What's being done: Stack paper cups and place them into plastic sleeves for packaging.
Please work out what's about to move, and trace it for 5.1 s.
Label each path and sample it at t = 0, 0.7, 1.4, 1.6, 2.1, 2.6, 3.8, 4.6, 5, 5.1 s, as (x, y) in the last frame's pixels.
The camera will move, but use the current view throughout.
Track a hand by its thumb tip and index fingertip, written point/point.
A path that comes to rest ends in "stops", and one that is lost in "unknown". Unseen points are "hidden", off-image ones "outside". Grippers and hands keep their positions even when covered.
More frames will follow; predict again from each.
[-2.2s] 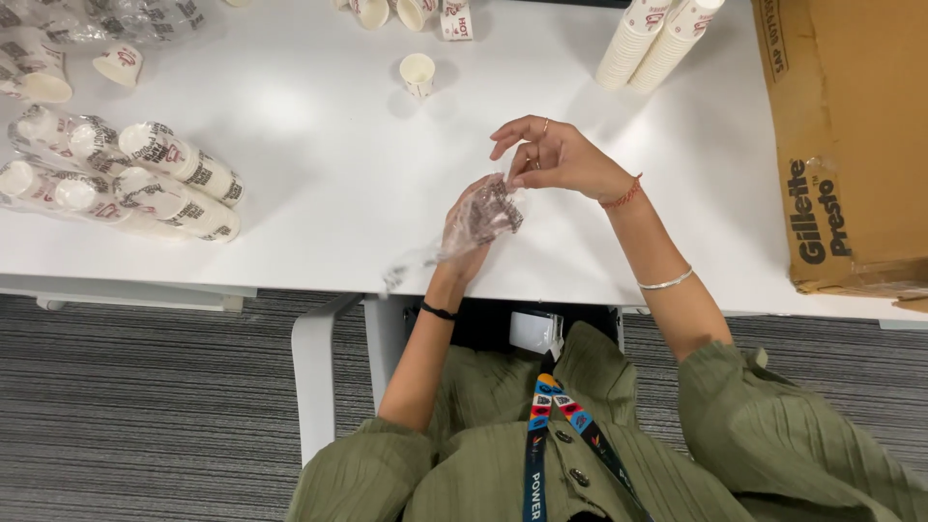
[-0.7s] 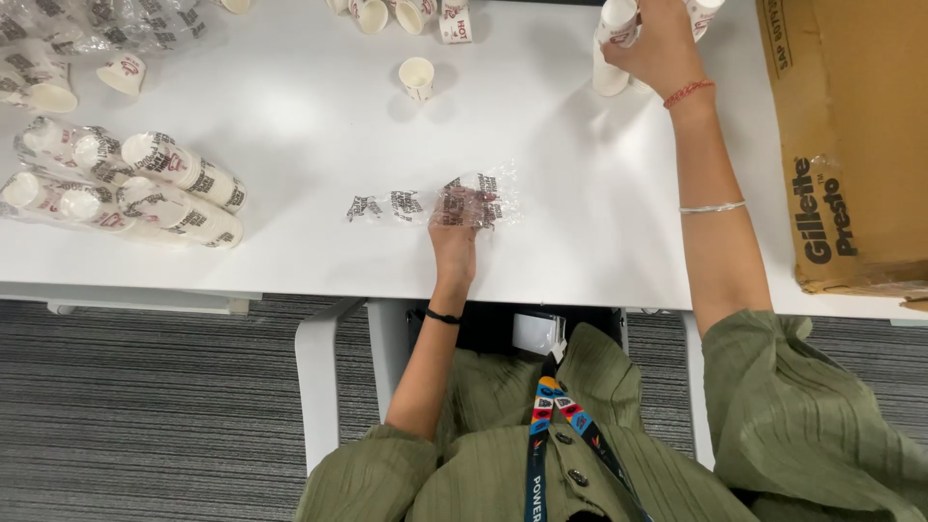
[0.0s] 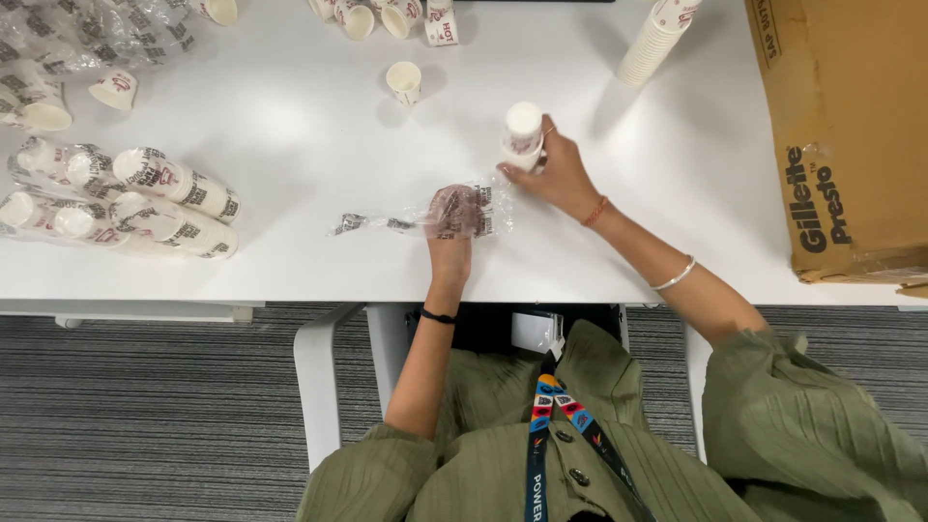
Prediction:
clear printed plastic sleeve: (432, 216) (443, 219) (513, 151) (530, 159) (563, 224) (538, 159) (526, 224) (522, 170) (489, 167) (436, 168)
stack of paper cups: (523, 138) (512, 160) (511, 162) (527, 163) (558, 220) (527, 163) (526, 224) (522, 167) (485, 168) (431, 170)
left hand: (467, 203)/(466, 192) (497, 188)/(501, 175) (481, 170)/(484, 167) (485, 171)/(489, 172) (520, 191)/(518, 188) (508, 237)/(452, 123) (530, 199)/(514, 161) (497, 192)/(463, 159) (494, 193)/(460, 159) (452, 190)/(411, 165)
right hand: (500, 165)/(521, 119) (527, 195)/(525, 180) (532, 181)/(538, 179) (538, 179)/(540, 178) (560, 168)/(567, 167) (567, 140)/(586, 149) (527, 154)/(523, 134) (503, 203)/(513, 161) (507, 221)/(498, 181) (504, 225)/(493, 182)

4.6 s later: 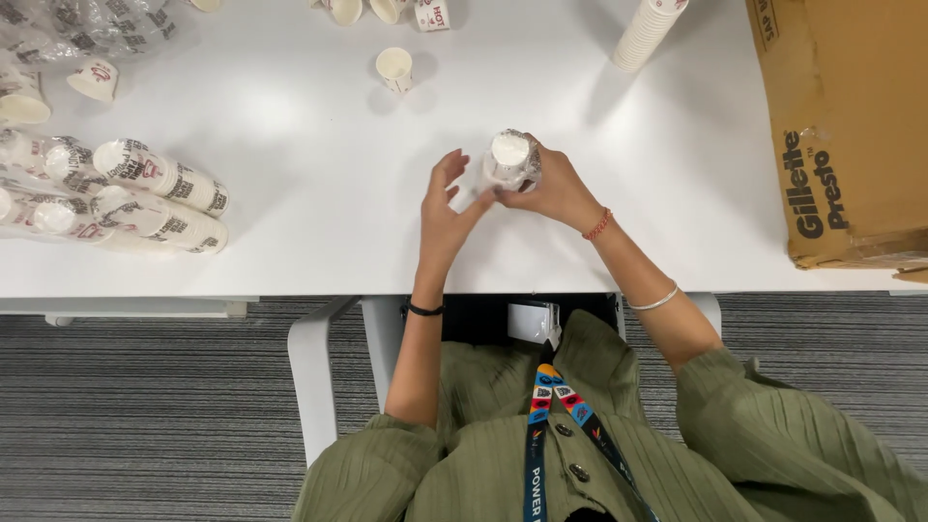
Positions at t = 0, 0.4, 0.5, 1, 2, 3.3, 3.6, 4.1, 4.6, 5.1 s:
clear printed plastic sleeve: (510, 162) (476, 160) (421, 163) (206, 224) (226, 222) stops
stack of paper cups: (510, 160) (473, 161) (419, 163) (210, 225) (229, 222) stops
clear printed plastic sleeve: hidden hidden hidden hidden hidden (455, 144) (405, 165) (508, 248) (627, 194) (550, 93)
stack of paper cups: (648, 32) (648, 32) (648, 32) (648, 32) (648, 32) (640, 32) (552, 119) stops
left hand: (486, 185)/(450, 152) (483, 186)/(447, 152) (440, 184)/(397, 159) (267, 232)/(178, 249) (166, 1)/(129, 4) (483, 189)/(483, 186) (455, 193)/(450, 185) (507, 208)/(504, 204) (534, 139)/(527, 110) (531, 103)/(534, 101)
right hand: (492, 197)/(502, 153) (497, 214)/(487, 174) (494, 219)/(481, 175) (491, 218)/(486, 188) (499, 205)/(490, 191) (599, 79)/(647, 25) (535, 164)/(560, 100) (553, 212)/(552, 176) (585, 146)/(577, 141) (599, 98)/(596, 120)

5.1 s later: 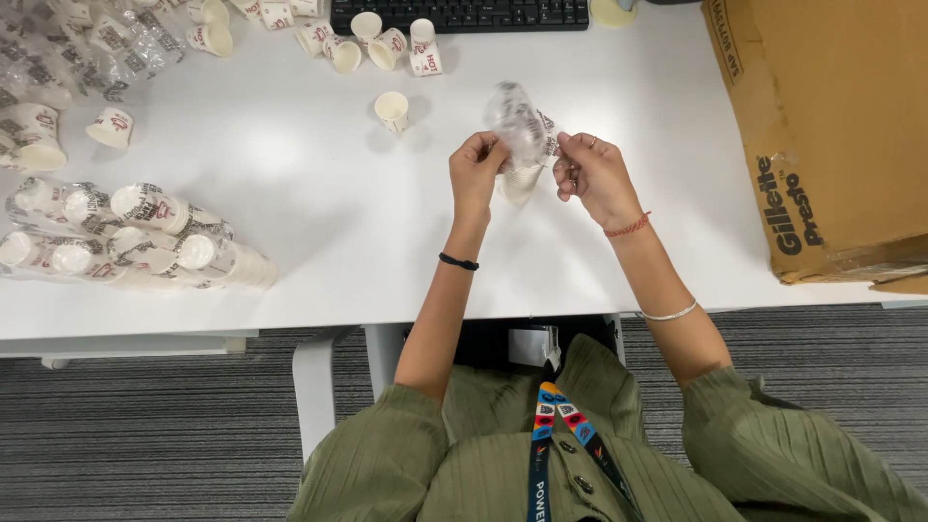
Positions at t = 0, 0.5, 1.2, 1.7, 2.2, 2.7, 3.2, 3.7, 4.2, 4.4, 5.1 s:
clear printed plastic sleeve: (521, 133) (528, 130) (475, 207) (533, 173) (497, 188) (513, 214) (521, 202) (392, 253) outside outside outside
stack of paper cups: (522, 160) (527, 150) (487, 190) (537, 167) (493, 198) (513, 214) (507, 205) (388, 255) outside outside outside
left hand: (504, 143)/(507, 140) (494, 162)/(498, 163) (510, 163)/(494, 157) (506, 153)/(507, 150) (517, 215)/(465, 117) (541, 232)/(520, 177) (457, 192)/(479, 196) (420, 271)/(367, 243) outside outside (102, 335)/(12, 305)
right hand: (564, 137)/(563, 156) (547, 164)/(545, 176) (544, 143)/(541, 144) (574, 144)/(584, 147) (554, 158)/(556, 159) (537, 195)/(527, 177) (493, 235)/(486, 171) (423, 275)/(399, 242) (415, 279)/(390, 265) (434, 281)/(414, 270) (444, 280)/(427, 273)

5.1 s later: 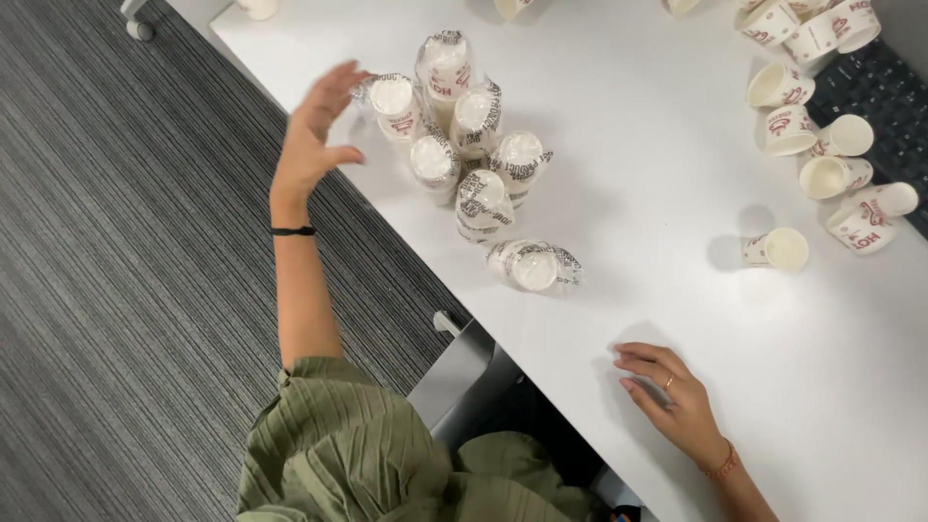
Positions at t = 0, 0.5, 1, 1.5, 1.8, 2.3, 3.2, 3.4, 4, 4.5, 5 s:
sleeved stack of cups: (396, 107) (346, 52) (291, 28) (288, 36) hidden hidden hidden hidden hidden hidden hidden
sleeved stack of cups: (445, 70) (445, 70) (445, 70) (457, 70) (434, 70) (291, 43) outside stops
sleeved stack of cups: (434, 167) (434, 167) (434, 167) (434, 167) (434, 167) (434, 167) (335, 73) (320, 46) (354, 44) stops
sleeved stack of cups: (483, 206) (483, 206) (483, 206) (483, 206) (483, 206) (483, 206) (483, 206) (483, 206) (504, 208) (365, 82) (397, 83)
left hand: (368, 149)/(342, 66) (380, 95)/(342, 55) (315, 35)/(260, 19) (447, 92)/(443, 23) (449, 104)/(441, 42) (329, 34)/(267, 8) (373, 97)/(320, 64) (356, 77)/(299, 46) (491, 221)/(466, 152) (391, 104)/(338, 74) (474, 158)/(435, 82)
right hand: (623, 385)/(619, 365) (625, 380)/(617, 361) (629, 378)/(619, 361) (624, 372)/(614, 356) (627, 370)/(618, 355) (626, 369)/(616, 354) (628, 367)/(621, 353) (629, 368)/(622, 352) (624, 365)/(618, 348) stops

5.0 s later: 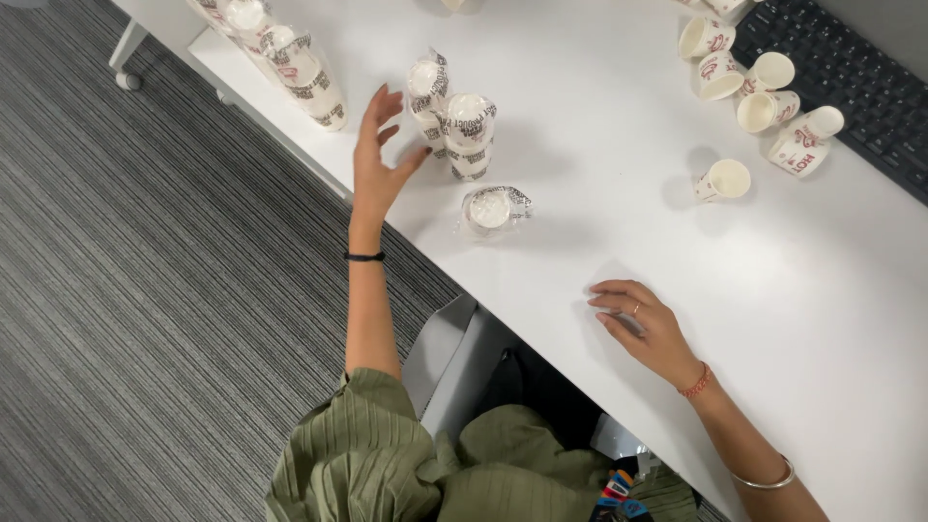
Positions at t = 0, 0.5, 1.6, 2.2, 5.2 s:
sleeved stack of cups: (429, 99) (371, 106) (294, 76) stops
sleeved stack of cups: (468, 133) (468, 133) (403, 123) (312, 95) (312, 95)
left hand: (430, 151)/(381, 86) (405, 144)/(365, 110) (435, 156)/(389, 134) (469, 222)/(418, 166) outside

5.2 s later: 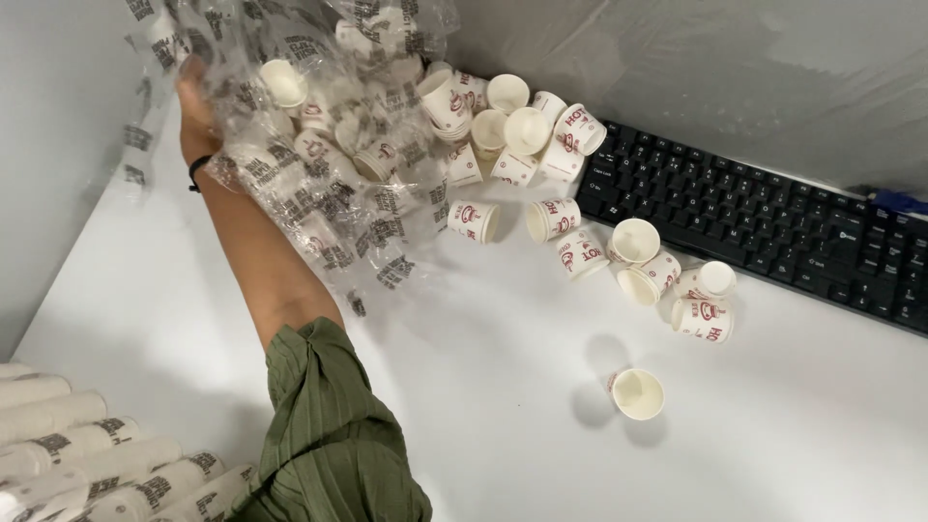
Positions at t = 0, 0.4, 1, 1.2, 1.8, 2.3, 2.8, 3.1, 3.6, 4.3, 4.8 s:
pile of plastic sleeves and cups: (326, 145) (421, 196) (468, 212) (475, 214) (464, 228) (457, 237) stops
white paper cup with red print: (637, 393) (637, 393) (637, 393) (637, 393) (637, 393) (637, 393) (637, 393) (637, 393) (644, 362) (678, 451) (678, 446)
white paper cup with red print: (703, 319) (703, 319) (703, 319) (703, 319) (703, 319) (703, 319) (703, 319) (703, 319) (703, 319) (771, 266) (768, 384)
left hand: (186, 50)/(203, 61) (312, 130)/(313, 165) (376, 161)/(392, 173) (326, 175)/(337, 179) (328, 340)/(307, 320) (381, 371)/(356, 312) (353, 374)/(334, 368) (385, 385)/(349, 345) (542, 414)/(542, 403) (668, 464)/(688, 402) (661, 456)/(671, 407)

